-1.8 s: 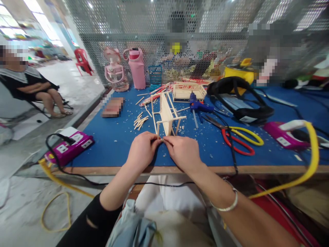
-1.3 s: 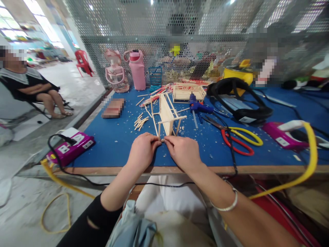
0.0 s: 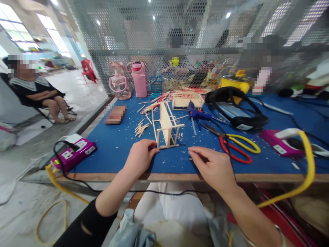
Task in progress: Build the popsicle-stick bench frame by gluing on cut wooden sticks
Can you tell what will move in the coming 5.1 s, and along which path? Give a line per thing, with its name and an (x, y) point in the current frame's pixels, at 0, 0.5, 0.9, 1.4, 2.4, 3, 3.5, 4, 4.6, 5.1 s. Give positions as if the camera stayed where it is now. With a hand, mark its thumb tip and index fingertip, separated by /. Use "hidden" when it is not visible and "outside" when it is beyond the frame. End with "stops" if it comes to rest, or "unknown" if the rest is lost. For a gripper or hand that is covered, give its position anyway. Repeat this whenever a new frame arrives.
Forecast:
wooden stick bench frame: (166, 125) (167, 115) (168, 114) (166, 114) stops
short cut wooden stick: hidden hidden hidden hidden hidden hidden (182, 143) (178, 150) (172, 160) (168, 145)
left hand: (158, 149)/(158, 147) (161, 135)/(161, 136) (160, 137)/(161, 129) (158, 129)/(162, 133) (160, 126)/(161, 124) (157, 128)/(160, 128) (178, 148)/(179, 144) (163, 154)/(162, 154) (175, 155)/(167, 145) (160, 140)/(160, 131)
right hand: (193, 151)/(188, 150) (186, 151)/(183, 154) (185, 126)/(182, 127) (172, 117)/(173, 115) (181, 112)/(176, 112) (192, 137)/(190, 139) (188, 147)/(185, 140) (197, 158)/(191, 155) (176, 160)/(172, 159) (171, 142)/(174, 145)

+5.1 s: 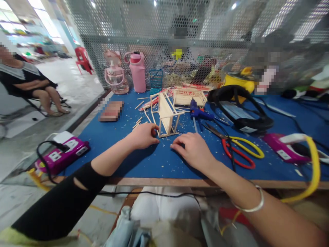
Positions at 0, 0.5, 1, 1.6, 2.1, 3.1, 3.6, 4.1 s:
red and yellow handled scissors: (233, 144) (233, 144) (233, 144) (233, 144) (233, 144) (233, 144) (237, 150) (288, 214)
short cut wooden stick: (168, 147) (165, 136) (164, 135) (163, 135) (164, 135) (186, 176) (183, 159) (178, 154)
left hand: (159, 141)/(159, 131) (164, 135)/(163, 135) (163, 135)/(161, 138) (163, 135)/(161, 138) (163, 136)/(161, 137) (188, 175)/(188, 186) (183, 160)/(181, 162) (179, 152)/(178, 159)
right hand: (171, 144)/(174, 147) (165, 135)/(169, 139) (163, 136)/(167, 138) (163, 135)/(167, 138) (163, 135)/(167, 137) (190, 179)/(187, 181) (249, 161)/(239, 148) (251, 213)/(241, 188)

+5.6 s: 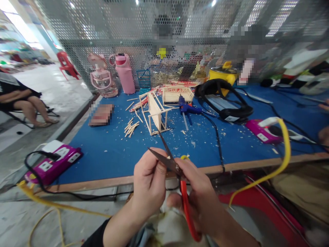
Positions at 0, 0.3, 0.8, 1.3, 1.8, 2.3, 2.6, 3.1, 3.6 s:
red and yellow handled scissors: (181, 180) (181, 178) (248, 173) (240, 150) (235, 135) stops
blue hot glue gun: (187, 108) (187, 108) (187, 108) (187, 108) (186, 106) (220, 91) (188, 136) (178, 133) (176, 132)
short cut wooden stick: (168, 158) (168, 157) (153, 135) (144, 121) (137, 111) (135, 112) hidden hidden hidden
left hand: (164, 159)/(171, 165) (164, 159)/(170, 167) (156, 151)/(157, 155) (141, 113)/(141, 121) (145, 113)/(142, 125) (148, 123)/(141, 125) (148, 126)/(142, 127) stops
right hand: (168, 194)/(169, 164) (168, 190)/(170, 166) (235, 173)/(239, 161) unknown

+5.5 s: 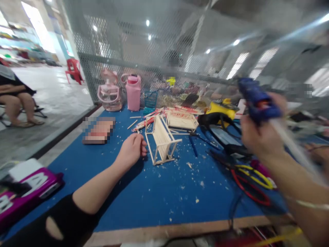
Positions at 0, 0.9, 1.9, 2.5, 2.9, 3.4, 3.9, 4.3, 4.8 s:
blue hot glue gun: (258, 102) (184, 130) stops
short cut wooden stick: (138, 133) hidden (171, 199) (164, 164) stops
left hand: (144, 137)/(145, 140) (143, 132)/(143, 128) (171, 200)/(160, 158) (154, 165)/(152, 163) (157, 164)/(155, 167) (158, 164)/(156, 168) stops
right hand: (242, 111)/(255, 93) (190, 138)/(186, 126) (171, 201)/(171, 204) (168, 166)/(168, 168) (163, 164)/(165, 167) (165, 162)/(167, 167) (165, 163)/(165, 166) (164, 163)/(165, 166) (167, 166)/(173, 171)

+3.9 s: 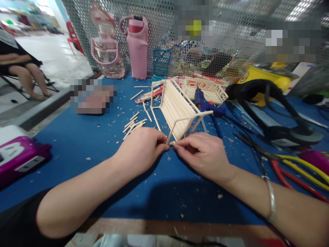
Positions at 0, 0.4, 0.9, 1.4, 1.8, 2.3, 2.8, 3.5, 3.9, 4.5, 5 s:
wooden stick bench frame: (177, 111) (177, 112) (177, 112) (185, 125) (187, 127) (189, 127) (187, 127) (188, 127) (185, 125) (187, 124) (187, 124)
left hand: (168, 145)/(165, 149) (168, 145)/(165, 150) (169, 147)/(167, 150) (185, 167)/(184, 171) (188, 173)/(191, 175) (190, 171)/(189, 177) (189, 172)/(191, 177) (189, 170)/(189, 175) (183, 169)/(183, 156) (186, 163)/(190, 160) (187, 165)/(188, 161)
right hand: (177, 145)/(178, 148) (176, 145)/(177, 149) (180, 150)/(189, 157) (201, 173)/(207, 181) (200, 172)/(202, 170) (198, 169)/(197, 172) (201, 169)/(197, 173) (203, 173)/(201, 169) (207, 173)/(205, 175) (201, 170)/(189, 164) (202, 170)/(190, 165)

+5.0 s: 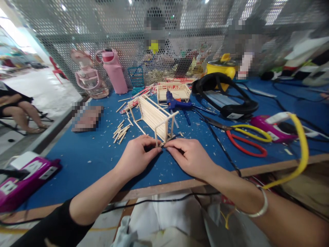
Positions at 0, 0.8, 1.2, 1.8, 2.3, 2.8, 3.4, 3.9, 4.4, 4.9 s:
left hand: (160, 147)/(162, 145) (159, 148)/(163, 147) (159, 148)/(164, 146) (159, 148)/(164, 146) (158, 149)/(162, 147) (148, 151)/(152, 135) (118, 124)/(124, 130) (160, 153)/(154, 148) (153, 148)/(150, 138) (155, 143)/(154, 141)
right hand: (170, 147)/(162, 147) (165, 147)/(164, 146) (166, 145)/(163, 145) (165, 145)/(163, 146) (165, 145)/(163, 147) (164, 146)/(163, 147) (181, 131)/(184, 131) (173, 139)/(169, 134) (167, 139)/(168, 140) (167, 139)/(168, 140)

